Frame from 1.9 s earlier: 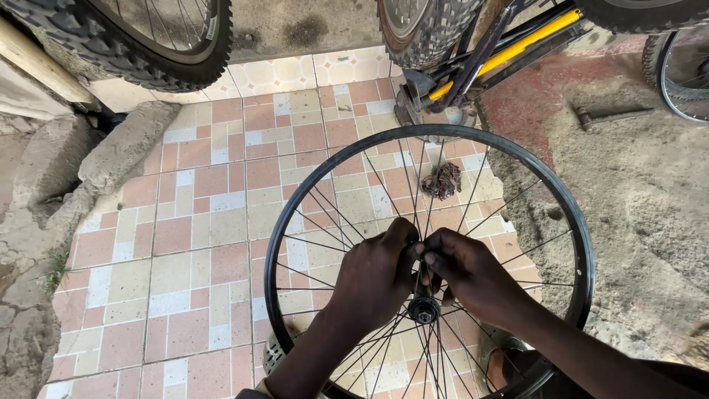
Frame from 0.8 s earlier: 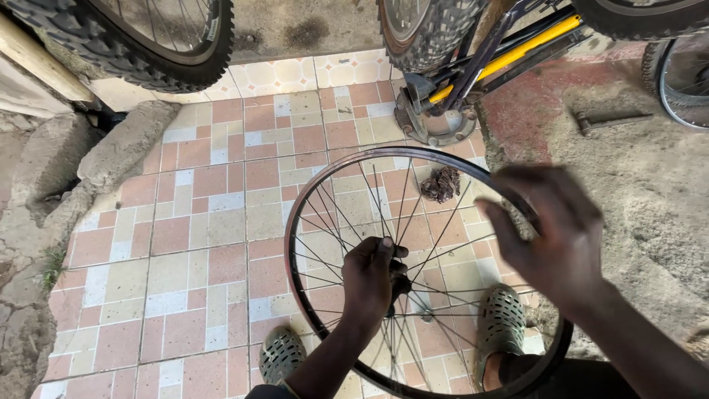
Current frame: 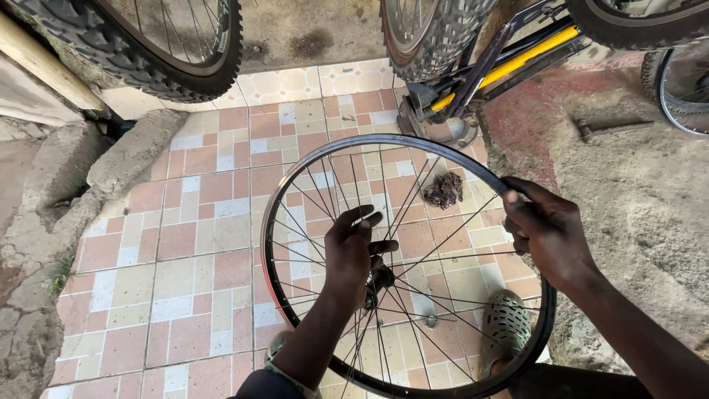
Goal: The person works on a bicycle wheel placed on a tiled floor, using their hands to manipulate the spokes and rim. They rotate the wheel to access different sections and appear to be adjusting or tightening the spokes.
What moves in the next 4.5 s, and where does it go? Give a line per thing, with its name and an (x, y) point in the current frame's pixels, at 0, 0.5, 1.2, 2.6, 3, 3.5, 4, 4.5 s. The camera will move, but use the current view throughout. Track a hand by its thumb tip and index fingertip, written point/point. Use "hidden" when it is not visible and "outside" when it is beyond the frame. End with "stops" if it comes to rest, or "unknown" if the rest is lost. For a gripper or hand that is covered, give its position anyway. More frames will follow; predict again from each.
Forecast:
black spoked bicycle wheel without tire: (408, 267) (394, 261) (395, 261) (375, 281) (374, 255) (373, 248) (381, 262) (409, 301)
left hand: (360, 230)/(373, 210) (358, 220)/(373, 214) (355, 220)/(369, 230) (360, 228)/(373, 240) (349, 217)/(364, 230) (349, 216)/(366, 226) (358, 233)/(372, 240) (401, 271)/(416, 282)
right hand: (508, 198)/(495, 180) (504, 203)/(492, 192) (456, 262)/(469, 269) (416, 238)/(415, 238) (384, 338)/(385, 322) (397, 325)/(388, 321) (414, 268)/(415, 264) (449, 220)/(451, 220)

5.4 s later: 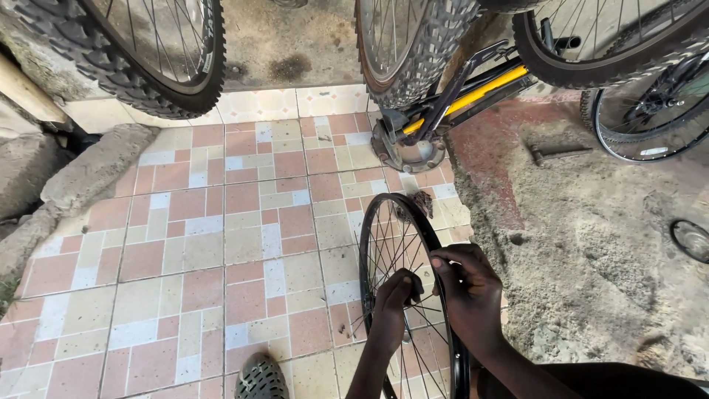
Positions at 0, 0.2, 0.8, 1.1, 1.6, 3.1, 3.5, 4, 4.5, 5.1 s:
black spoked bicycle wheel without tire: (410, 313) (408, 312) (414, 322) (417, 327) (421, 332) (416, 338) (417, 337) (425, 332) stops
left hand: (410, 277)/(418, 294) (410, 280)/(419, 294) (408, 284)/(416, 293) (420, 287)/(433, 289) (426, 301)/(434, 306) (421, 310)/(428, 325) (416, 291)/(427, 289) (434, 298)/(448, 281) (445, 301)/(454, 278) (444, 291)/(449, 281)
right hand: (436, 261)/(431, 255) (439, 259)/(432, 252) (429, 258)/(427, 246) (437, 265)/(430, 255) (436, 273)/(436, 269) (427, 283)/(418, 279) (440, 276)/(427, 270) (457, 279)/(446, 276) (464, 275)/(454, 273) (464, 276)/(450, 272)

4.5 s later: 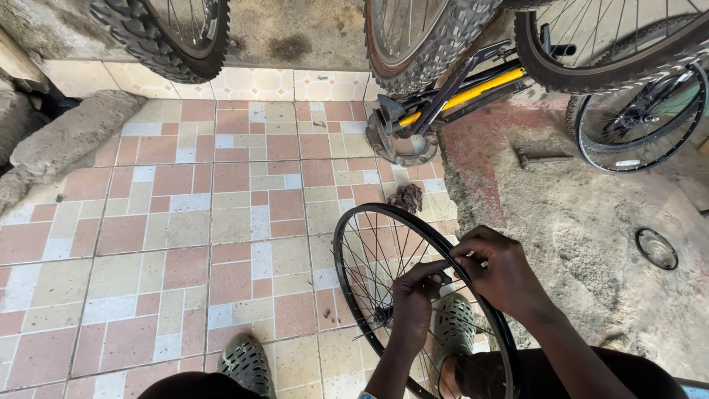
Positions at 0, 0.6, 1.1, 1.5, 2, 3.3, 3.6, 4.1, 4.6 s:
black spoked bicycle wheel without tire: (421, 310) (422, 311) (425, 305) (427, 306) (422, 302) (409, 298) stops
left hand: (439, 285)/(450, 263) (438, 275)/(444, 265) (431, 266)/(438, 279) (458, 293)/(444, 270) (442, 287)/(433, 285) (430, 267)/(429, 270) (437, 269)/(443, 270) (439, 267)/(445, 263) (441, 266)/(446, 265)
right hand: (459, 259)/(451, 257) (460, 261)/(447, 256) (455, 239)/(456, 241) (472, 230)/(470, 232) (462, 236)/(452, 235) (467, 269)/(448, 263) (467, 263)/(451, 260) stops

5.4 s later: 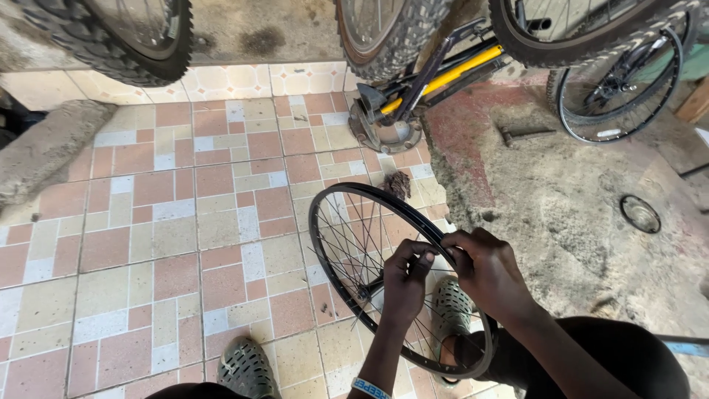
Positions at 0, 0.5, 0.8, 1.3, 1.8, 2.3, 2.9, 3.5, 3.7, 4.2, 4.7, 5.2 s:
left hand: (433, 250)/(438, 250) (439, 250)/(436, 247) (433, 248)/(436, 251) (421, 246)/(421, 245) (420, 248)/(422, 250) (415, 249)/(419, 252) (423, 254)/(420, 258) (428, 258)/(423, 258) (423, 257)/(421, 262) (422, 256)/(419, 259) (421, 247)/(421, 257) (429, 261)/(430, 261)
right hand: (453, 247)/(439, 245) (455, 252)/(433, 243) (449, 247)/(432, 242) (432, 243)/(422, 242) (431, 247)/(426, 248) (430, 246)/(425, 246) (441, 251)/(432, 256) (442, 252)/(435, 262) (443, 256)/(431, 258) (433, 254)/(431, 245) (434, 251)/(429, 247) (451, 257)/(442, 252)

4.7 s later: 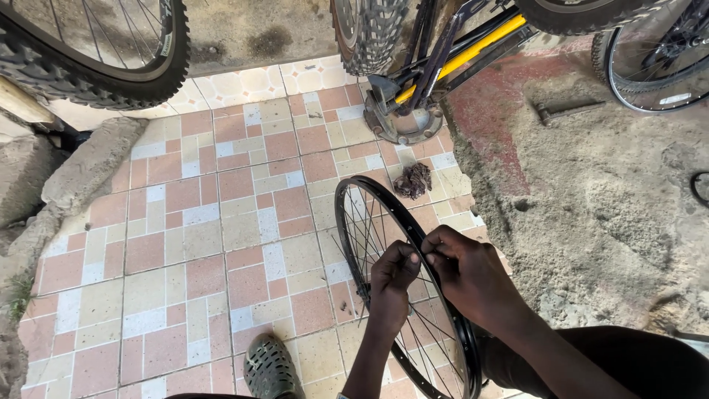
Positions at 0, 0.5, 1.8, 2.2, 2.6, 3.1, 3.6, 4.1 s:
black spoked bicycle wheel without tire: (407, 293) (408, 295) (408, 298) (411, 294) (408, 287) (398, 287) (379, 274) (363, 261)
left hand: (417, 255)/(418, 265) (430, 268)/(431, 268) (438, 277)/(430, 277) (439, 272)/(438, 281) (435, 264)/(428, 267) (409, 257)/(407, 262) (372, 254)/(375, 247) (357, 247)/(357, 242)
right hand: (433, 258)/(426, 255) (453, 264)/(443, 259) (447, 268)/(441, 274) (446, 272)/(450, 264) (445, 259)/(440, 250) (415, 249)/(413, 237) (408, 307)/(414, 296) (401, 317)/(412, 314)

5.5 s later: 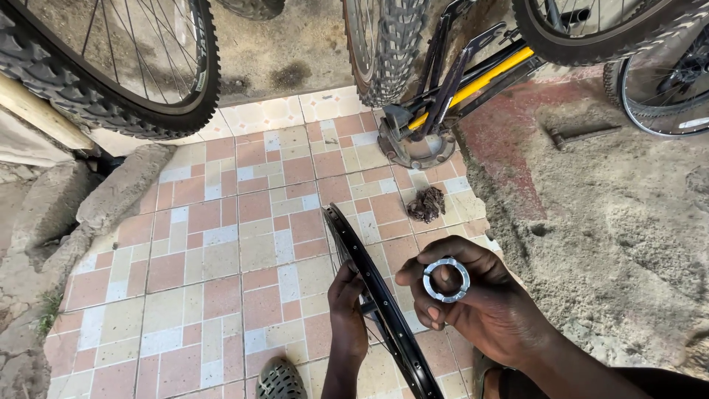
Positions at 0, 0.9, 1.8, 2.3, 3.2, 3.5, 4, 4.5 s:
black spoked bicycle wheel without tire: (380, 308) (383, 312) (366, 313) (371, 311) (373, 311) (376, 310) (397, 309) (393, 312)
round silver spoke wrench: (446, 279) (446, 273) (377, 265) (372, 288) hidden hidden hidden hidden
left hand: (365, 280)/(371, 276) (370, 281)/(376, 279) (339, 271)/(347, 278) (349, 273)/(347, 281) (362, 268)/(358, 274) (358, 264)/(359, 276) (381, 277)/(394, 275) (396, 278)/(408, 262)
right hand: (437, 288)/(425, 263) (441, 277)/(429, 254) (381, 270)/(379, 256) (366, 297)/(365, 283) (364, 295)/(369, 284) (366, 294)/(371, 285) (408, 279)/(406, 272) (426, 268)/(421, 253)

